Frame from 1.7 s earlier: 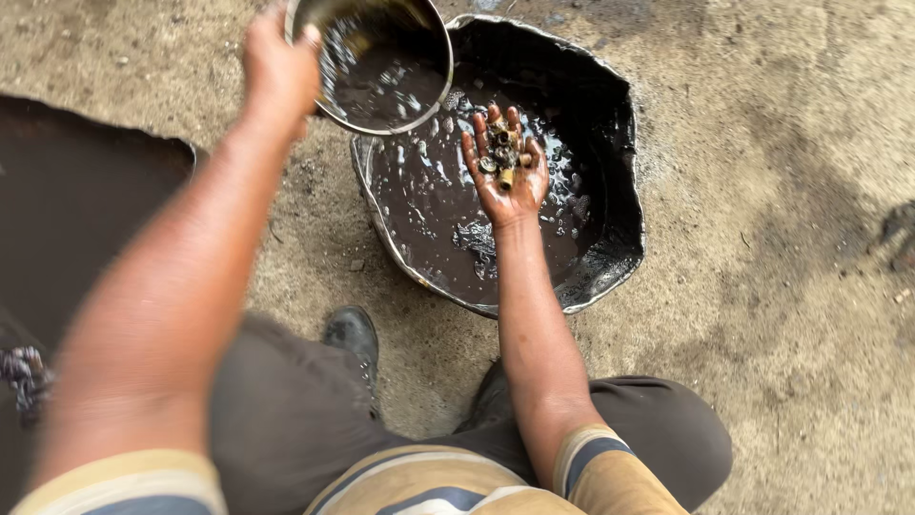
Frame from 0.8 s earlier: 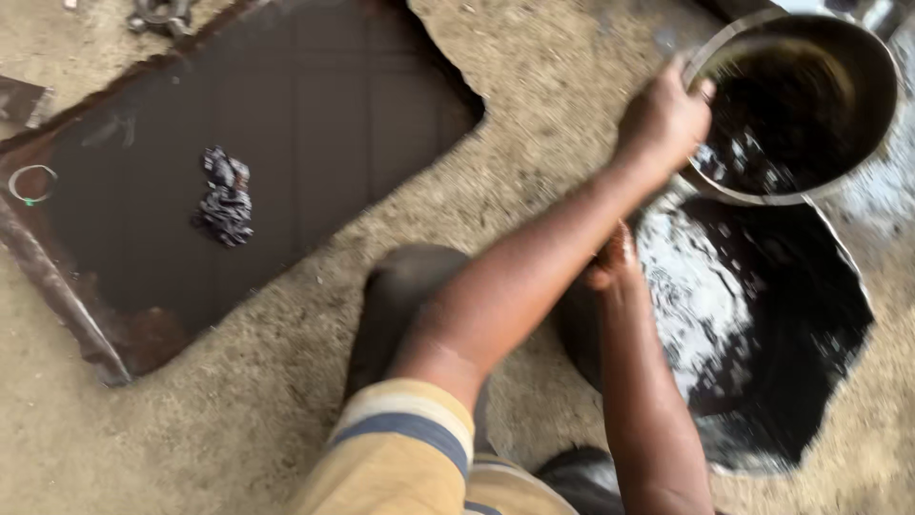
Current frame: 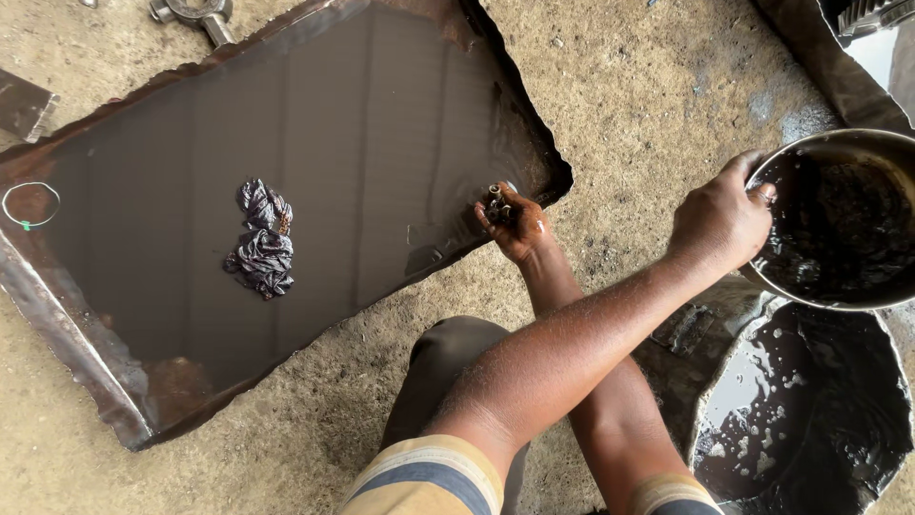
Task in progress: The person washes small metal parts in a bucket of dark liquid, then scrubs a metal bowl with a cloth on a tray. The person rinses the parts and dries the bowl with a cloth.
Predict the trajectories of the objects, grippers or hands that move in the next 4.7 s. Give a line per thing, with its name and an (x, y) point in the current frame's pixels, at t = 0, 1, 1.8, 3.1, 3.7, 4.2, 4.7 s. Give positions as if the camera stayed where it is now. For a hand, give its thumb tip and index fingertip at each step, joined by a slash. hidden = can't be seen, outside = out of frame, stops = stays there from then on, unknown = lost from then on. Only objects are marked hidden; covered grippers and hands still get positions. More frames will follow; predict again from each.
round metal bowl: (844, 219) (799, 272) (769, 317) (787, 338) (736, 313) (733, 275) (738, 275)
handful of brass fittings and a ring: (499, 205) (513, 227) stops
handful of small metal nuts and bushings: hidden hidden hidden hidden (756, 342) (766, 358) (714, 359)
left hand: (767, 189)/(749, 156) (766, 225)/(771, 190) (762, 278)/(767, 247) (787, 299)/(795, 269) (742, 285)/(751, 254) (732, 240)/(742, 211) (737, 239)/(745, 205)
right hand: (514, 191)/(497, 188) (876, 375)/(875, 357) (715, 329)/(730, 302) (729, 335)/(762, 306) (766, 345)/(774, 338) (756, 378)/(779, 349) (721, 349)/(723, 346)

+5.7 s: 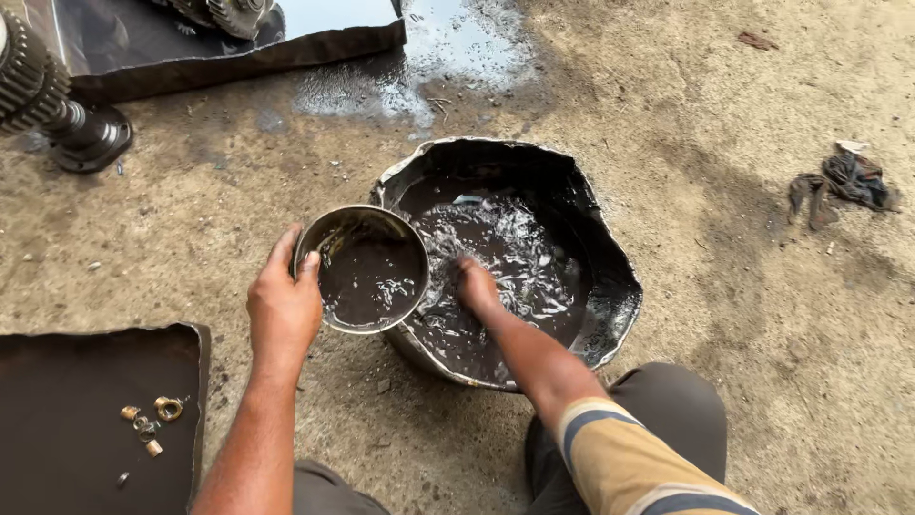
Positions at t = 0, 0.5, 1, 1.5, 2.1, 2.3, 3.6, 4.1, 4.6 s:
round metal bowl: (362, 269) (381, 256) (383, 252) (386, 256) (383, 256) (383, 255) (386, 256) (405, 241) (405, 233)
left hand: (316, 250)/(294, 219) (337, 243)/(317, 213) (337, 246)/(318, 216) (345, 243)/(325, 214) (340, 245)/(320, 215) (341, 245)/(320, 216) (351, 243)/(326, 215) (366, 221)/(348, 194) (358, 224)/(346, 194)
right hand: (467, 276)/(456, 256) (466, 281)/(451, 270) (482, 255)/(481, 252) (465, 250)/(469, 239) (482, 243)/(466, 241) (497, 245)/(473, 240) (474, 281)/(470, 252) (488, 275)/(492, 246) (463, 265)/(466, 262)

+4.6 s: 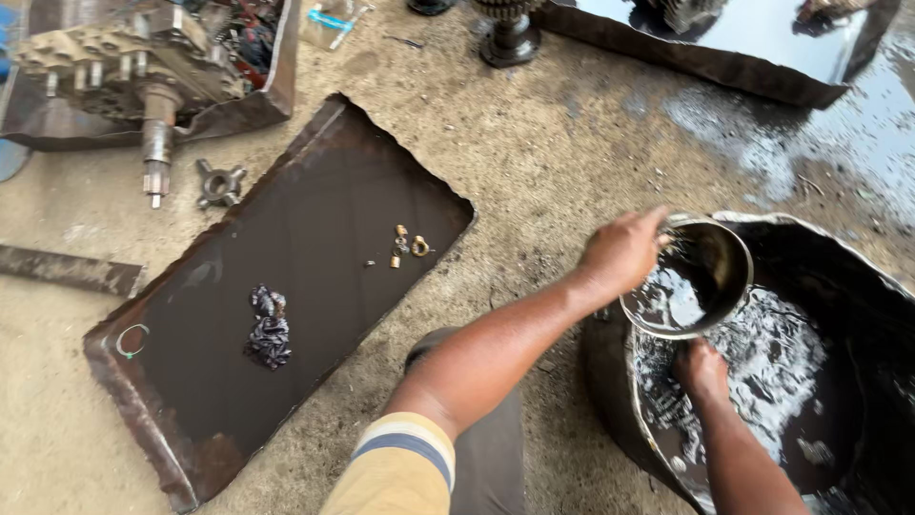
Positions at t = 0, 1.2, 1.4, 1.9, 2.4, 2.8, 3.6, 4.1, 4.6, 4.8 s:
round metal bowl: (686, 276) (626, 248) (624, 246) (625, 240) (626, 237) stops
handful of small metal nuts and bushings: hidden hidden (675, 334) (712, 312) (703, 315) (698, 323) stops
left hand: (651, 240)/(660, 210) (602, 221)/(601, 191) (601, 217)/(599, 187) (600, 211)/(598, 181) (601, 210)/(596, 179) (600, 209)/(596, 179) (602, 207)/(596, 179) (603, 206)/(597, 180) (608, 206)/(601, 183) (608, 206)/(606, 179)
right hand: (680, 340)/(683, 340) (677, 347)/(671, 335) (684, 324)/(680, 327) (726, 317)/(710, 278) (713, 306)/(700, 291) (708, 304)/(697, 291) (694, 313)/(691, 304) (694, 321)/(699, 302) (687, 322)/(687, 308) (695, 321)/(695, 308)

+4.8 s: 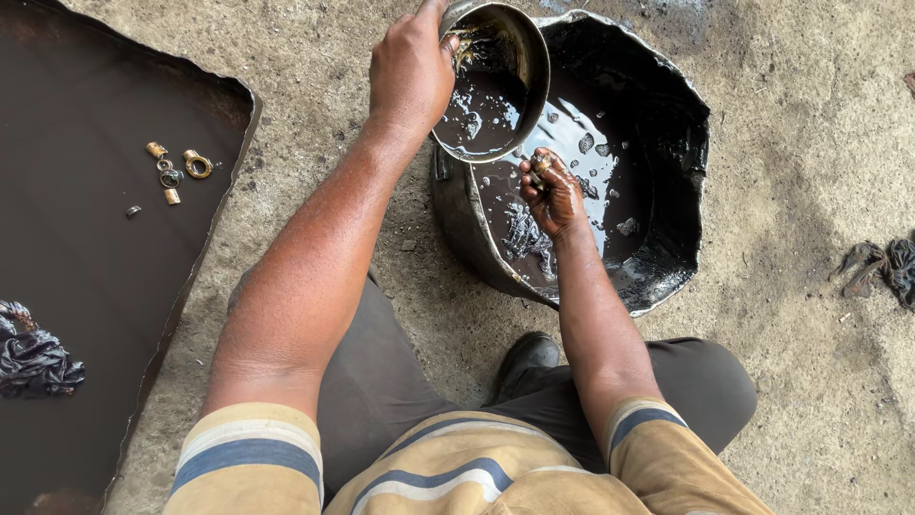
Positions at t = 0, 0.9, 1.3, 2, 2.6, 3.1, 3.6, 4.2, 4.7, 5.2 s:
round metal bowl: (486, 82) (487, 93) (482, 87) (479, 85) (480, 81) (480, 79) (470, 85) (503, 72) (570, 102) (493, 94)
handful of small metal nuts and bushings: (540, 170) hidden hidden hidden hidden hidden hidden (540, 165) (297, 170) (183, 150)
left hand: (452, 45)/(445, 1) (453, 45)/(448, 27) (443, 45)/(429, 26) (448, 42)/(431, 22) (442, 39)/(427, 19) (448, 38)/(434, 7) (435, 44)/(425, 2) (442, 26)/(445, 4) (518, 62)/(508, 18) (425, 65)/(428, 24)
right hand: (542, 166)/(539, 151) (505, 191)/(514, 187) (504, 205)/(521, 184) (510, 210)/(517, 202) (544, 177)/(552, 179) (508, 211)/(507, 188) (514, 202)/(517, 189) (565, 140)/(537, 137) (341, 138)/(324, 145) (484, 115)/(475, 104)

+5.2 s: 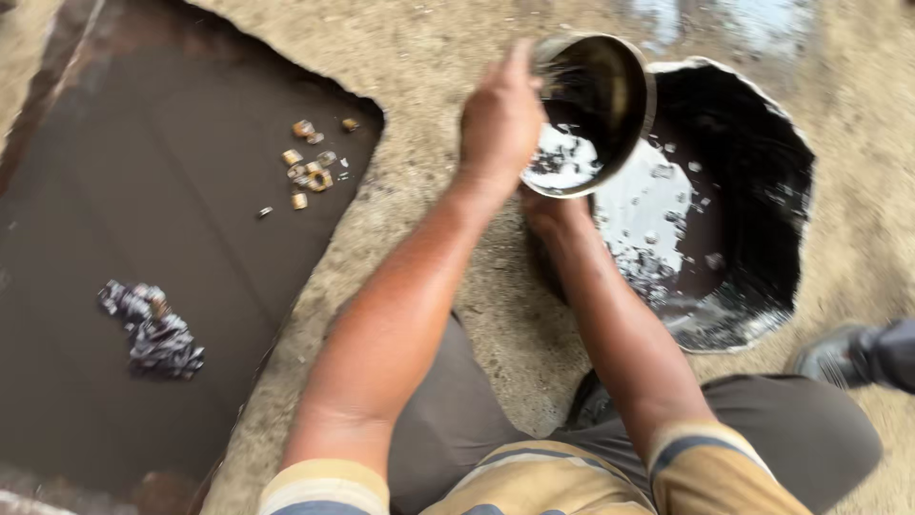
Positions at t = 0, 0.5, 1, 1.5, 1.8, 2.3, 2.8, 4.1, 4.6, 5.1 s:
round metal bowl: (583, 114) (616, 140) (613, 142) (618, 146) (607, 127) (587, 100) (595, 111) (576, 126) (616, 158) (607, 190)
dark oil-soaked cloth: (613, 269) (613, 269) (613, 269) (613, 269) (613, 269) (613, 269) (630, 240) (627, 222) (677, 189) (635, 206)
left hand: (521, 87)/(527, 50) (593, 94)/(597, 55) (582, 105)/(592, 68) (585, 107)/(594, 69) (570, 88)/(581, 45) (536, 75)/(554, 15) (544, 87)/(571, 25) (554, 99)/(554, 62) (619, 128)/(617, 90) (626, 150)/(621, 128)
right hand: (567, 136)/(559, 126) (583, 136)/(593, 95) (583, 173)/(604, 142) (580, 179)/(566, 163) (654, 155)/(632, 153) (635, 176)/(638, 163) (588, 258)/(577, 227) (587, 192)/(582, 195) (615, 179)/(640, 120) (572, 224)/(565, 223)

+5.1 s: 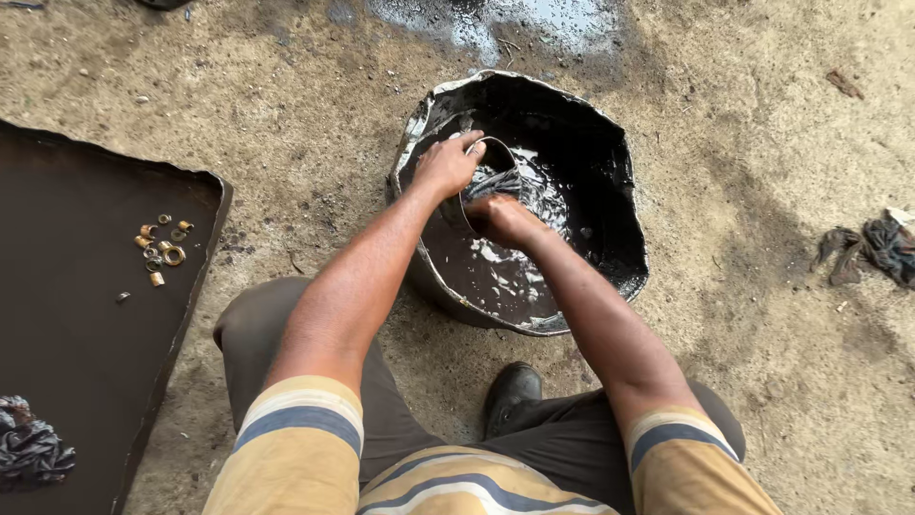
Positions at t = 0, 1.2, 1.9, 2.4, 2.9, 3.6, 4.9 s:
round metal bowl: (485, 186) (465, 127) (482, 176) (517, 199) (541, 186) (527, 174) (499, 135)
dark oil-soaked cloth: (493, 187) (461, 134) (538, 155) (561, 159) (529, 223) (544, 197) (529, 212)
left hand: (482, 148)/(478, 133) (442, 104)/(436, 88) (458, 144)/(465, 123) (511, 166)/(516, 158) (513, 162)/(527, 129) (513, 138)/(520, 128) (456, 117)/(481, 95)
right hand: (479, 226)/(475, 228) (433, 147)/(429, 140) (526, 171)/(527, 153) (542, 174)/(550, 150) (527, 244)/(530, 243) (536, 195)/(539, 189) (542, 197)/(543, 195)

